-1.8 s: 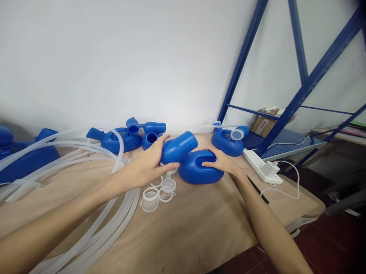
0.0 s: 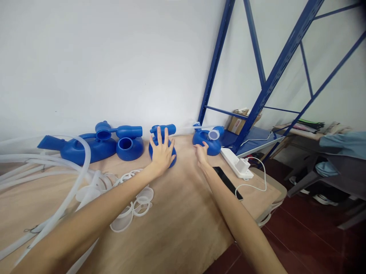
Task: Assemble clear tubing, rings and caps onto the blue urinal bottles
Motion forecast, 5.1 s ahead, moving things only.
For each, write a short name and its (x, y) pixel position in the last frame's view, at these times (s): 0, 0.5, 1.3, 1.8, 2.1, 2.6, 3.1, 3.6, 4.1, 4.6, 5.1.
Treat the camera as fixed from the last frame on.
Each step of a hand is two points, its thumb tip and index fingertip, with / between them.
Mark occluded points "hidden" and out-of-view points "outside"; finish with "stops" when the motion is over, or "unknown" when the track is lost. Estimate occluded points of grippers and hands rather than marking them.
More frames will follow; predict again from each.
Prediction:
blue funnel attachment: (164, 129) (155, 125) (152, 124) stops
blue urinal bottle: (162, 151) (154, 142) (136, 139) stops
blue urinal bottle: (206, 142) (202, 142) (170, 162) (166, 170) stops
blue funnel attachment: (217, 132) (212, 133) (175, 144) (159, 150) (158, 151) (162, 148) (153, 145) (148, 149) (151, 147) (155, 149) (157, 143)
white ring with cap: (213, 135) (208, 135) (162, 143) (148, 150) (149, 151) (152, 148) (141, 144) (138, 148) (142, 145) (140, 149) (130, 177)
left hand: (175, 155)/(175, 141) (161, 148)/(164, 141) (168, 140)/(169, 142) (150, 142)/(155, 147) (149, 142)/(156, 147) (142, 161)/(147, 152) (153, 160)/(155, 158) (144, 160)/(143, 165) (140, 162)/(145, 160) (151, 157)/(142, 160) (139, 175)/(134, 171)
right hand: (196, 144)/(202, 138) (201, 142)/(215, 138) (169, 152)/(175, 145) (158, 160)/(160, 149) (159, 160)/(160, 149) (159, 159)/(160, 145) (150, 157)/(153, 143) (148, 161)/(149, 148) (150, 158)/(151, 144) (153, 161)/(151, 147) (158, 156)/(156, 137)

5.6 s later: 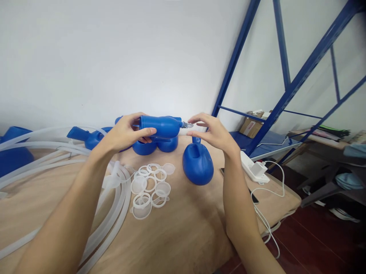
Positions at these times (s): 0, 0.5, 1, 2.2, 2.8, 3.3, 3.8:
blue funnel attachment: (161, 126) (158, 126) (157, 125) (176, 125) (166, 123) (181, 141) (214, 153)
clear plastic tubing: (189, 126) (185, 125) (185, 125) (206, 121) (197, 128) (223, 129) (199, 128)
left hand: (159, 131)/(155, 126) (154, 131)/(149, 127) (149, 121)/(144, 126) (170, 122)/(164, 125) (159, 114)/(155, 121) (183, 147)/(181, 134) (213, 159)/(210, 147)
right hand: (183, 136)/(185, 123) (184, 127)/(183, 127) (182, 132)/(181, 116) (193, 117)/(204, 127) (176, 138)/(179, 122) (230, 115)/(230, 126) (211, 127)/(204, 129)

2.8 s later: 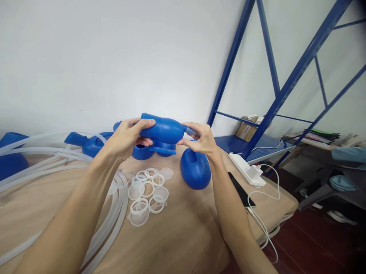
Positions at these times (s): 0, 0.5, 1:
blue funnel attachment: (164, 129) (179, 146) (211, 157)
clear plastic tubing: (193, 133) (219, 134) (197, 132)
left hand: (157, 121)/(153, 127) (181, 152)/(178, 139) (210, 163)/(207, 152)
right hand: (173, 143)/(176, 128) (225, 121)/(225, 131) (208, 132)/(201, 133)

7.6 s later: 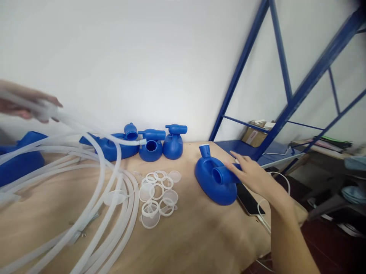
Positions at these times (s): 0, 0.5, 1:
blue funnel attachment: (225, 175) (231, 164) hidden
right hand: (224, 161)/(225, 150) (222, 173)/(236, 146) unknown

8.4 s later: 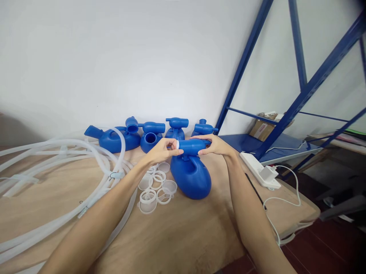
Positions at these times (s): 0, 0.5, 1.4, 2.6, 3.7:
white ring with cap: (177, 145) (162, 159) hidden (170, 150) (183, 146)
left hand: (189, 154)/(175, 153) (157, 173)/(156, 169) (184, 160)/(183, 140) (175, 159)/(175, 147) (189, 152)/(184, 140)
right hand: (197, 154)/(189, 139) (203, 152)/(195, 136) (203, 148)/(197, 131) (200, 140)/(189, 139) (200, 139)/(188, 138)

